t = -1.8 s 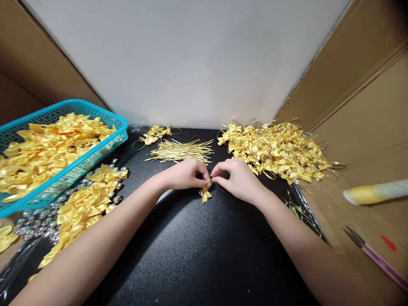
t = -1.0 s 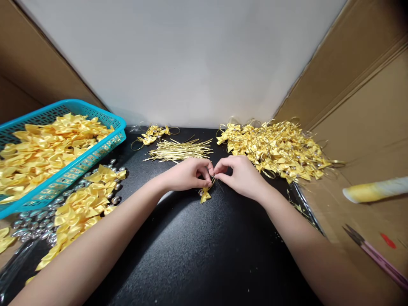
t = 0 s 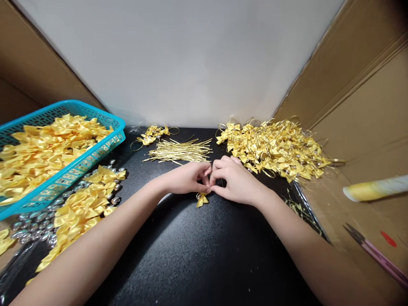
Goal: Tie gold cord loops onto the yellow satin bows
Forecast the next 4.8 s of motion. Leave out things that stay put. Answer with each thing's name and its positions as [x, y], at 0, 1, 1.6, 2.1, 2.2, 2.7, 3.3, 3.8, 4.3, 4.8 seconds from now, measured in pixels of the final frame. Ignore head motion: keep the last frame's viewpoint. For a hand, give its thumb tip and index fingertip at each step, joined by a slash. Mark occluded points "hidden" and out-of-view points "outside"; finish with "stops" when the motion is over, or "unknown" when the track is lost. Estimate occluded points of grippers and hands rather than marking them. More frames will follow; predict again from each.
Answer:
yellow satin bow with bell and gold cord loop: [201, 200] [206, 202] [207, 204] [206, 205] [205, 205] [206, 209] [206, 211] [205, 213] stops
left hand: [210, 191]/[207, 182] [209, 194]/[204, 179] [209, 194]/[208, 183] [209, 196]/[206, 182] [209, 197]/[205, 181] [209, 201]/[208, 187] [209, 203]/[210, 189] [207, 205]/[209, 188] stops
right hand: [212, 187]/[212, 189] [211, 186]/[211, 189] [212, 190]/[209, 191] [210, 198]/[212, 195] [210, 195]/[212, 196] [212, 191]/[215, 197] [213, 190]/[215, 196] [214, 189]/[216, 196] [215, 188]/[217, 193] [216, 186]/[218, 191]

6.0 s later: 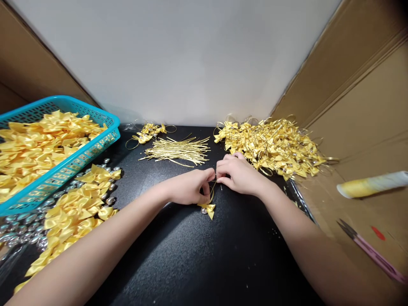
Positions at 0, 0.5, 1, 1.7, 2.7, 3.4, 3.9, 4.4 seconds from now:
yellow satin bow with bell and gold cord loop: [208, 208] [210, 207] [213, 208] [219, 205] stops
pink thread snips: [370, 250] [370, 250] [370, 250] [362, 243] [244, 208] [236, 200] [233, 200] [292, 198]
left hand: [207, 200]/[209, 188] [211, 199]/[208, 187] [214, 201]/[210, 190] [217, 206]/[221, 203] [217, 205]/[221, 202] [215, 210]/[222, 199] [216, 210]/[221, 201] [215, 175]/[215, 167]
right hand: [218, 179]/[222, 184] [222, 175]/[226, 179] [225, 174]/[230, 179] [340, 233]/[345, 225] [236, 203]/[236, 210] [230, 200]/[233, 204] [228, 199]/[231, 204] [285, 197]/[284, 198]

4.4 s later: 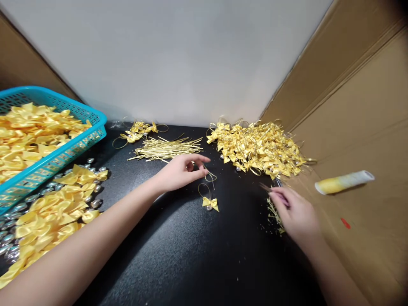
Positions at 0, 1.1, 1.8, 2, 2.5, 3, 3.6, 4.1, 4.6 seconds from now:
yellow satin bow with bell and gold cord loop: [210, 203] [230, 84] [216, 3] [217, 11] [215, 29] [220, 44] [217, 41] [214, 41] [210, 64]
pink thread snips: [278, 196] [392, 254] hidden hidden hidden hidden hidden hidden hidden
left hand: [208, 175]/[208, 167] [223, 91]/[214, 113] [189, 44]/[205, 30] [197, 49]/[209, 44] [204, 45]/[210, 74] [208, 58]/[195, 96] [201, 39]/[201, 94] [198, 56]/[205, 93] [201, 71]/[199, 97]
right hand: [272, 195]/[271, 196] [230, 110]/[236, 100] [215, 44]/[212, 45] [228, 45]/[208, 65] [225, 59]/[216, 93] [233, 60]/[229, 101] [238, 37]/[221, 97] [241, 63]/[234, 77] [225, 75]/[222, 94]

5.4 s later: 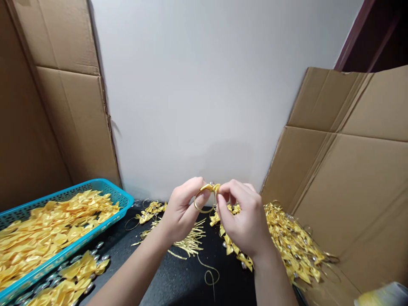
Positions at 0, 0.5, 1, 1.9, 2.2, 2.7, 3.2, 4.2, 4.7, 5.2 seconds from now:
left hand: [208, 191]/[203, 207] [205, 183]/[202, 203] [206, 186]/[200, 204] [205, 187]/[200, 210] [209, 189]/[205, 204] [207, 190]/[210, 202] [204, 188]/[204, 204] [202, 185]/[205, 204] [203, 191]/[203, 207] [208, 192]/[203, 208]
right hand: [222, 197]/[221, 203] [218, 192]/[212, 205] [214, 198]/[217, 199] [220, 196]/[216, 199] [216, 194]/[219, 191] [216, 195]/[217, 203] [215, 197]/[216, 208] [221, 201]/[216, 208] [215, 197]/[213, 208] [217, 198]/[218, 211]

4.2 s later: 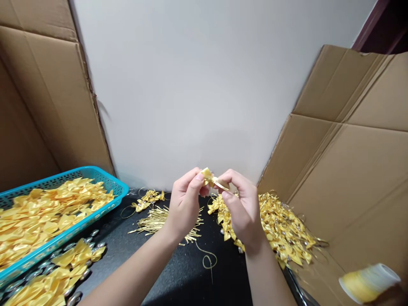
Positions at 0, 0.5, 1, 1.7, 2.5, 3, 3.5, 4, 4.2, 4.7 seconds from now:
left hand: [202, 174]/[205, 193] [203, 179]/[202, 197] [208, 181]/[202, 197] [203, 176]/[198, 194] [203, 178]/[196, 196] [203, 175]/[203, 196] [201, 170]/[199, 195] [201, 171]/[201, 193] [201, 174]/[206, 188] [200, 171]/[207, 184]
right hand: [222, 190]/[217, 197] [216, 186]/[213, 197] [218, 187]/[218, 200] [215, 185]/[218, 198] [215, 185]/[214, 196] [216, 183]/[217, 198] [218, 182]/[220, 197] [228, 179]/[228, 185] [229, 181]/[232, 173] [235, 172]/[231, 173]

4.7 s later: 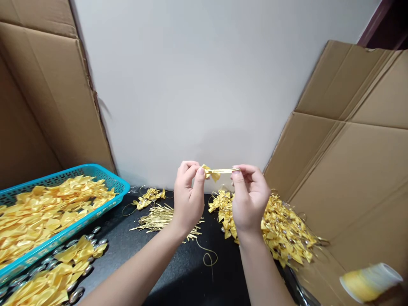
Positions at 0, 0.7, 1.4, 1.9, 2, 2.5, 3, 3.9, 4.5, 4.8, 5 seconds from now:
yellow satin bow with bell and gold cord loop: [210, 173] [216, 170] [213, 175] [218, 167] [216, 165] [221, 171] [232, 189] hidden hidden hidden hidden
left hand: [201, 169]/[208, 183] [209, 168]/[211, 182] [193, 160]/[195, 170] [216, 173]/[220, 183] [213, 170]/[216, 185] [217, 173]/[211, 190] [228, 187]/[223, 198] [196, 237]/[192, 249] [135, 281]/[130, 290] outside/[127, 303] outside
right hand: [236, 170]/[233, 172] [220, 174]/[217, 187] [222, 177]/[216, 184] [213, 178]/[214, 191] [217, 180]/[216, 188] [217, 177]/[225, 177] [226, 200]/[233, 192] [306, 219]/[309, 216] [302, 213]/[298, 213] [280, 223]/[276, 215] [232, 268]/[230, 266]

